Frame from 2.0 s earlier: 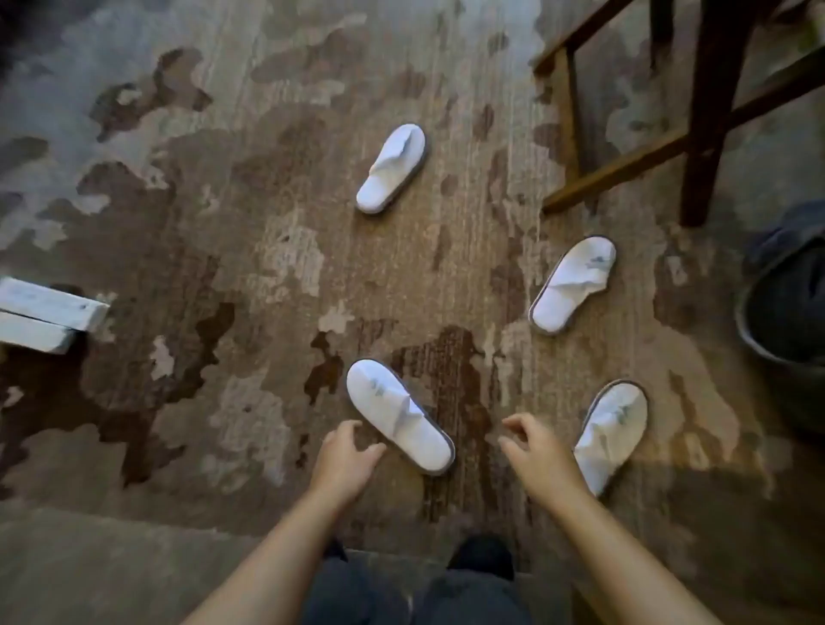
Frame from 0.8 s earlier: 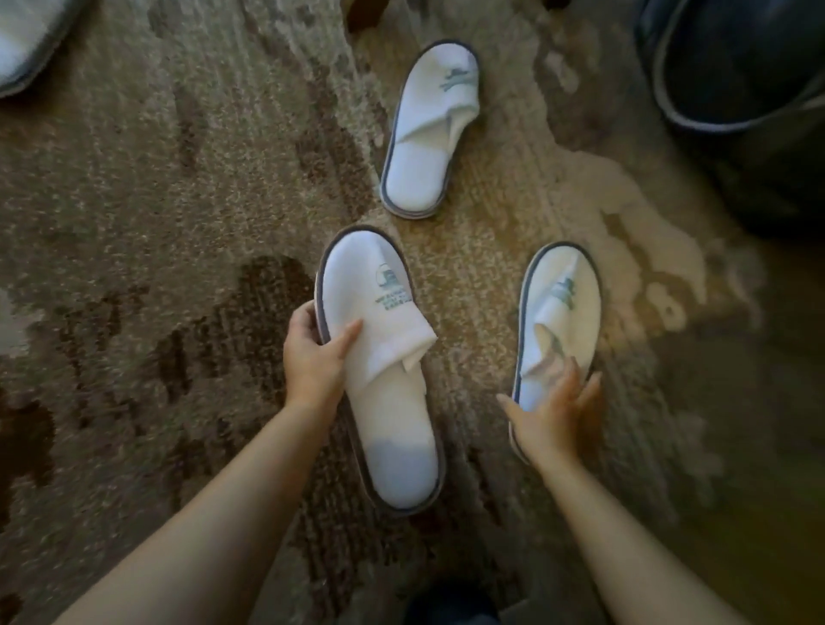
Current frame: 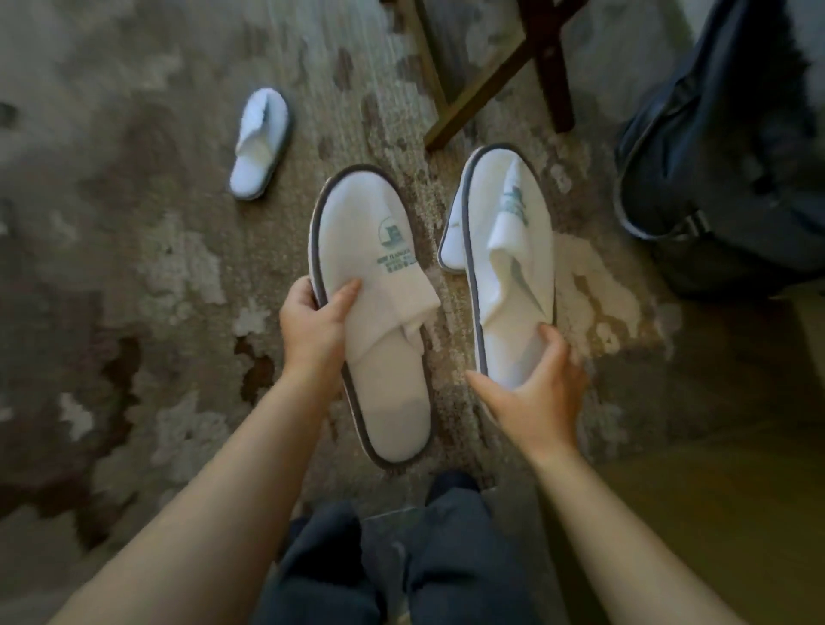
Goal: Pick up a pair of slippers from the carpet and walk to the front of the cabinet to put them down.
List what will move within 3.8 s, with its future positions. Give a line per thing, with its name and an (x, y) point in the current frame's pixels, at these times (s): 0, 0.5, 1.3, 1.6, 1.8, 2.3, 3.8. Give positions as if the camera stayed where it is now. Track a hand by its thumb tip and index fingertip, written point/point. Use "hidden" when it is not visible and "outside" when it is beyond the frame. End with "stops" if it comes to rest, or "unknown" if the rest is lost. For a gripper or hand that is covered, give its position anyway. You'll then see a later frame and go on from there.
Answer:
white slipper with gray trim: (374, 314) hidden hidden hidden hidden hidden outside
white slipper with gray trim: (509, 277) hidden hidden hidden hidden hidden outside

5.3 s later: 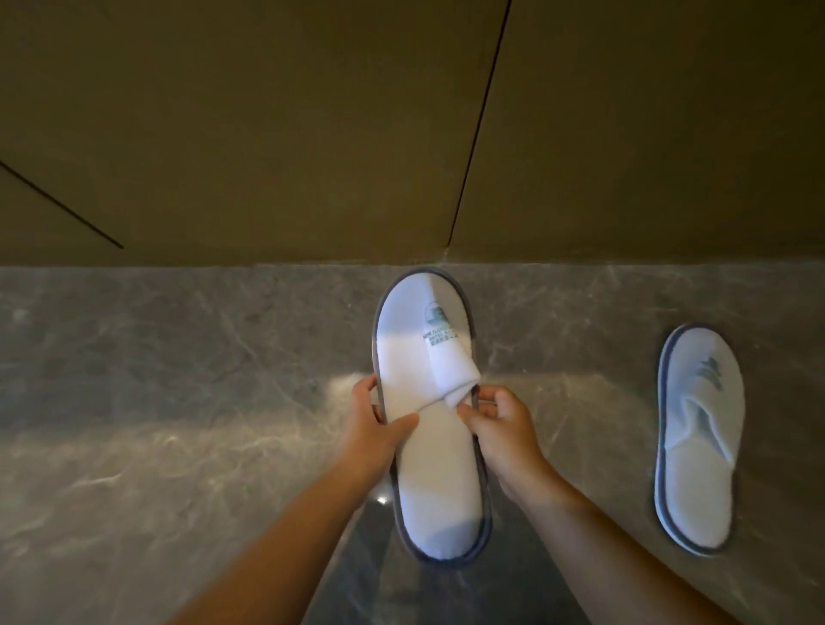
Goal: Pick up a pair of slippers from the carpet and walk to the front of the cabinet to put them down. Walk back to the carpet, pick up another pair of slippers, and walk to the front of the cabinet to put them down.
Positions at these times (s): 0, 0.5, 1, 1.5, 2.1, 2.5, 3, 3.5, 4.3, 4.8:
white slipper with gray trim: (432, 412) (396, 375) (403, 361) stops
white slipper with gray trim: (700, 438) (700, 438) (700, 438) (700, 438) (669, 410) (519, 373) (509, 366) (499, 364) (516, 363) (516, 363)
left hand: (416, 409)/(380, 373) (405, 401)/(357, 355) (444, 446)/(410, 377) (452, 441)/(430, 382) (451, 444)/(436, 392) (435, 452)/(437, 396) (439, 460)/(427, 394) (438, 460)/(426, 396) (440, 450)/(420, 388) unknown
right hand: (451, 397)/(458, 390) (455, 436)/(482, 380) (456, 434)/(483, 378) (603, 470)/(657, 440) (599, 482)/(634, 455) (494, 451)/(529, 401) (469, 436)/(530, 392) (461, 436)/(519, 390) (471, 434)/(521, 385) unknown

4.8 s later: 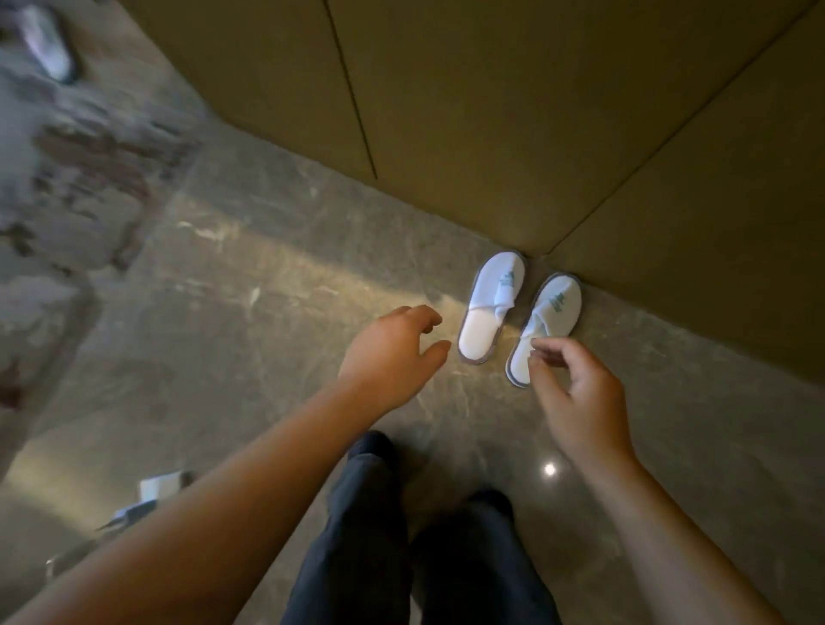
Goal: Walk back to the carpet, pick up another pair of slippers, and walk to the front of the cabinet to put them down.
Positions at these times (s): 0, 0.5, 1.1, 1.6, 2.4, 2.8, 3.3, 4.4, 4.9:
white slipper with gray trim: hidden (42, 40) (42, 40) (42, 40) (42, 40) (42, 40) (50, 44) outside outside
white slipper with gray trim: (46, 42) (46, 42) (46, 42) (46, 42) (46, 42) (46, 42) (46, 42) outside outside

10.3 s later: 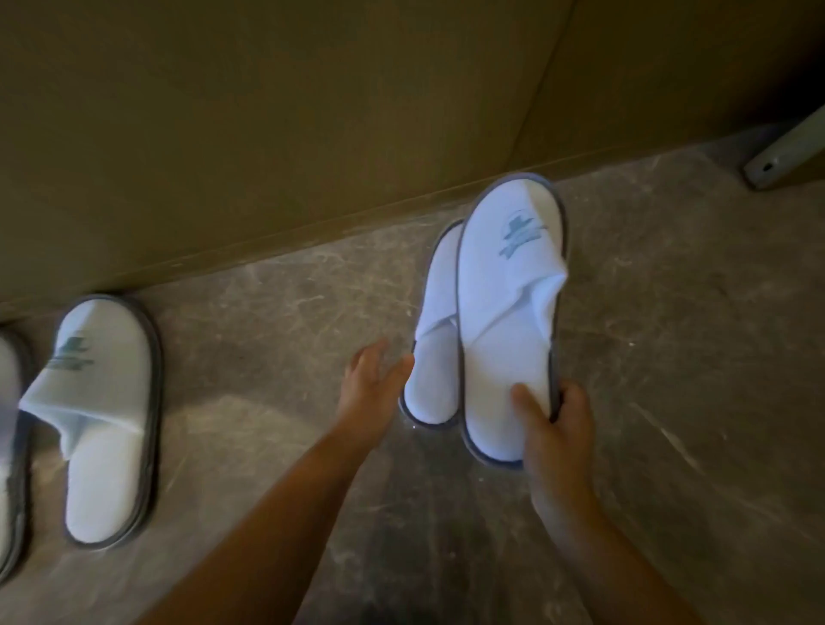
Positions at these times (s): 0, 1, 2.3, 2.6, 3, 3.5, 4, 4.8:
white slipper with gray trim: (512, 317) (251, 374) (249, 370) stops
white slipper with gray trim: (436, 329) (436, 329) (436, 329) (436, 329) (436, 329) (434, 324) (356, 347) (349, 341)
left hand: (407, 351)/(391, 332) (213, 426)/(213, 393) (163, 485)/(142, 427) (165, 471)/(143, 414) (283, 468)/(269, 394) (286, 471)/(277, 395) stops
right hand: (509, 382)/(531, 375) (257, 421)/(293, 390) (224, 488)/(261, 411) (215, 483)/(258, 405) (370, 411)/(427, 367) (391, 411)/(444, 370) (334, 447)/(395, 378) (341, 436)/(389, 369)

